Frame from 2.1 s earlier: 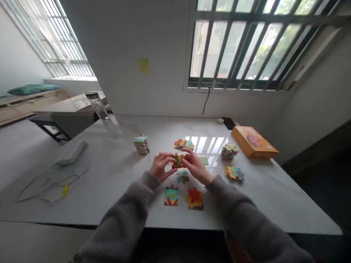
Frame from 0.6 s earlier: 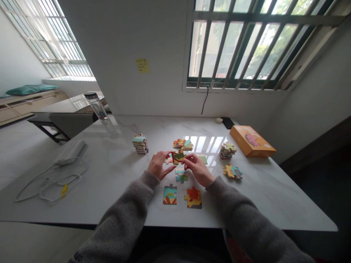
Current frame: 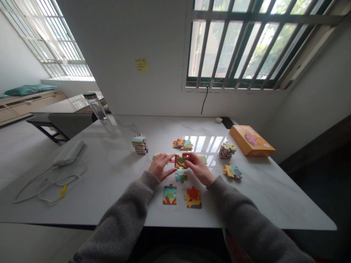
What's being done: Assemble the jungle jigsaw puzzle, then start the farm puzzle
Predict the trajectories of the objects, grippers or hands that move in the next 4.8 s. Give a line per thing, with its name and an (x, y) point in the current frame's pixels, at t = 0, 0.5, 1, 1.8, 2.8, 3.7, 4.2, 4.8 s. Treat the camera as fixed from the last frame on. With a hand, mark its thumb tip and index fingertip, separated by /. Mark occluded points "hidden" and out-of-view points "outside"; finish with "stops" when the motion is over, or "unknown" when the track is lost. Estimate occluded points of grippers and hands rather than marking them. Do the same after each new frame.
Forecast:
green, yellow and red edge puzzle piece: (182, 161) (179, 164) (178, 162) (179, 167) (182, 168) (203, 170) stops
left hand: (176, 169)/(176, 155) (171, 161)/(175, 158) (171, 160)/(173, 158) (179, 173)/(180, 159) (181, 176)/(179, 169) (197, 166)/(202, 163) stops
right hand: (184, 162)/(183, 155) (181, 164)/(184, 159) (180, 164)/(185, 165) (182, 163)/(180, 156) (195, 165)/(191, 157) (209, 170)/(207, 165) (202, 175)/(202, 168) (204, 174)/(203, 168)

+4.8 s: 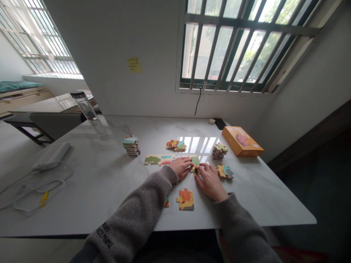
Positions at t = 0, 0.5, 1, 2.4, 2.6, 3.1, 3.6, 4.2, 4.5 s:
teal and green treetop puzzle piece: hidden hidden (181, 145) (179, 148) (171, 155) (174, 159) (176, 161) (172, 160) (173, 161)
left hand: (189, 169)/(194, 166) (190, 169)/(194, 166) (168, 160)/(171, 158) (166, 154)/(166, 149) (167, 154)/(167, 149) (172, 160)/(172, 155) (173, 167)/(173, 154) stops
right hand: (197, 175)/(195, 169) (197, 174)/(195, 169) (194, 172)/(192, 166) (184, 154)/(182, 152) (176, 163)/(171, 162) (178, 159)/(176, 153) (180, 155)/(177, 153) (174, 166)/(171, 154) (174, 167)/(172, 153)

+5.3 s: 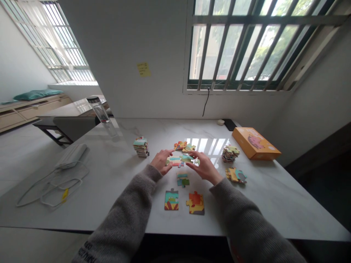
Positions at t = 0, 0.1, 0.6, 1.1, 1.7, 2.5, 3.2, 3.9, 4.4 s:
teal and green treetop puzzle piece: (186, 159) (187, 160) (184, 164) (177, 170) (159, 188) (169, 186) (179, 183) (171, 201) (170, 200)
teal corner puzzle piece with red and yellow leaves: (172, 200) (172, 200) (172, 200) (172, 200) (172, 200) (172, 200) (169, 201) (159, 201) (160, 200)
left hand: (171, 163)/(175, 152) (169, 163)/(174, 158) (170, 165)/(172, 164) (175, 164)/(175, 163) (157, 179)/(160, 179) (166, 178)/(167, 176) (168, 207)/(171, 197) (155, 208)/(158, 200) (155, 208)/(159, 202)
right hand: (187, 163)/(188, 153) (188, 164)/(188, 156) (185, 170)/(182, 159) (178, 177)/(175, 164) (180, 174)/(174, 165) (175, 177)/(169, 173) (184, 174)/(180, 174) (173, 202)/(168, 194) (167, 208)/(166, 205)

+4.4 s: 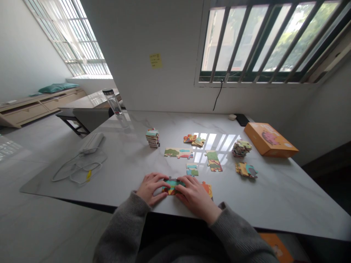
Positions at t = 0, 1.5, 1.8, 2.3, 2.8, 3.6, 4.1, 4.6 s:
teal corner puzzle piece with red and yellow leaves: (171, 187) (162, 188) stops
green, teal and yellow puzzle piece: hidden (201, 141) (201, 141) (199, 141) (205, 139) (185, 158) (189, 157) (188, 160)
left hand: (165, 193)/(169, 189) (174, 155)/(178, 154) (173, 158)/(177, 156) (173, 158)/(177, 156) (173, 158)/(177, 157) (183, 158)/(182, 154) (183, 167)/(185, 150) (183, 168)/(183, 153)
right hand: (177, 194)/(176, 192) (196, 186)/(190, 183) (194, 183)/(188, 177) (201, 145)/(201, 140) (206, 144)/(208, 136) (188, 163)/(187, 147) (192, 157)/(190, 153) (186, 167)/(185, 155)

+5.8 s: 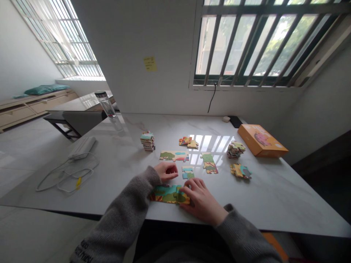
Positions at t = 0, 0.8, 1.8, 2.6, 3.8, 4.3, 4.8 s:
orange and yellow lion corner puzzle piece: hidden hidden (198, 195) (197, 193) (207, 195) stops
left hand: (179, 176)/(176, 175) (179, 192)/(177, 185) (182, 201)/(185, 197) (183, 201)/(188, 196) (181, 197)/(185, 191) (177, 157)/(179, 157) (175, 159)/(177, 159)
right hand: (181, 205)/(180, 192) (183, 204)/(180, 190) (198, 203)/(193, 190) (197, 203)/(190, 197) (202, 169)/(199, 167) (195, 152)/(192, 152) (186, 143)/(186, 141)

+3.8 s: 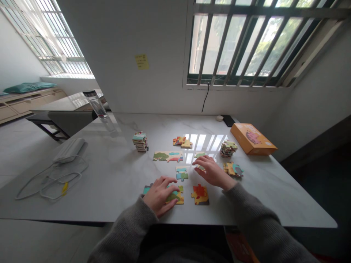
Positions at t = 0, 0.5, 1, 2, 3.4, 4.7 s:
teal corner puzzle piece with red and yellow leaves: (147, 191) (154, 196) stops
yellow and orange animal puzzle piece: (185, 143) (185, 143) (182, 140) (175, 156) (178, 160) (207, 178)
left hand: (174, 198)/(178, 191) (171, 158)/(173, 158) (169, 159)/(171, 159) (173, 156)/(171, 155) (176, 168)/(177, 155) (183, 169)/(187, 167)
right hand: (196, 169)/(193, 166) (188, 152)/(185, 152) (180, 143)/(180, 141) (181, 160)/(175, 153) (183, 167)/(180, 158) (214, 186)/(209, 179)

